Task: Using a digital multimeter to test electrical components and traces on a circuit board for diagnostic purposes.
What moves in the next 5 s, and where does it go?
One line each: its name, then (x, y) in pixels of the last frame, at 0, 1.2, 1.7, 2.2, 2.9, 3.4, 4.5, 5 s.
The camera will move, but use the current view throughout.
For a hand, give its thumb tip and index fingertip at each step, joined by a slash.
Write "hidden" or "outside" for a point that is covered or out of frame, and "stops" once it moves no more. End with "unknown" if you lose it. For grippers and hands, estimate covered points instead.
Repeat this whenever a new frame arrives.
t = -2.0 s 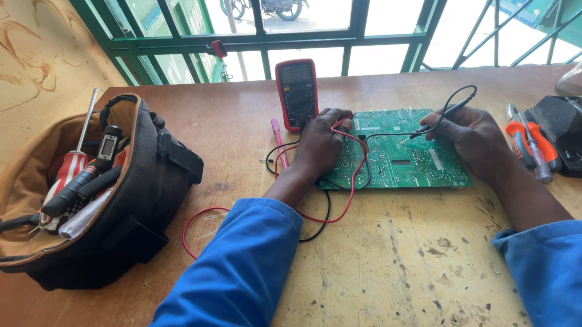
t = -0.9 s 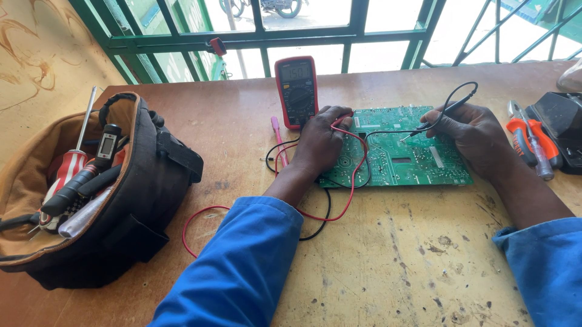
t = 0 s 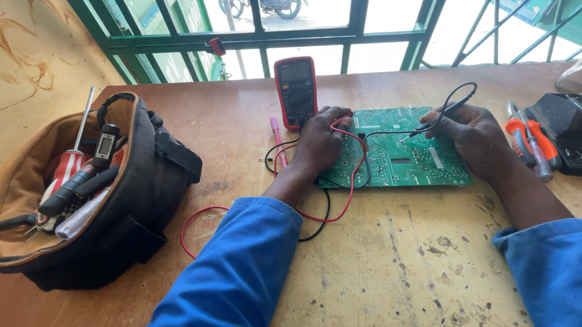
black multimeter test probe: (435, 123) (441, 98) (441, 99) (416, 102) (401, 109) (400, 110) (350, 96) (322, 109)
red multimeter test probe: (338, 121) (339, 122) (339, 122) (345, 118) (348, 118) (349, 118) (257, 88) (262, 100)
left hand: (348, 120)/(353, 113) (349, 121)/(353, 114) (349, 121)/(353, 113) (356, 119)/(362, 108) (359, 119)/(365, 105) (358, 119)/(365, 107) (276, 84)/(263, 70) (281, 87)/(273, 84)
right hand: (429, 116)/(423, 120) (440, 86)/(428, 97) (439, 88)/(428, 99) (413, 103)/(407, 94) (398, 111)/(391, 105) (400, 113)/(390, 110) (349, 114)/(336, 90) (323, 129)/(309, 103)

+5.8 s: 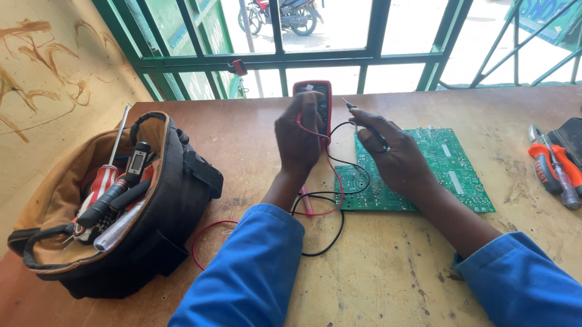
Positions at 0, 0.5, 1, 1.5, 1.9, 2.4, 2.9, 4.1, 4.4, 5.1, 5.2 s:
black multimeter test probe: (362, 119) (392, 129) (387, 128) (403, 125) (457, 116) (473, 138) (464, 138) (458, 138) stops
red multimeter test probe: (300, 118) (348, 126) (348, 127) (343, 124) (339, 131) (349, 136) (353, 135) (365, 142) stops
left hand: (310, 95)/(323, 95) (348, 124)/(356, 121) (349, 122)/(357, 120) (338, 112)/(348, 119) (350, 123)/(348, 135) (357, 135)/(358, 137) (362, 134)/(366, 135) (372, 144)/(383, 135) stops
right hand: (361, 128)/(351, 110) (393, 127)/(378, 118) (392, 132)/(376, 123) (408, 121)/(393, 118) (463, 114)/(451, 111) (473, 137)/(468, 135) (465, 134)/(457, 134) (457, 135)/(449, 139) stops

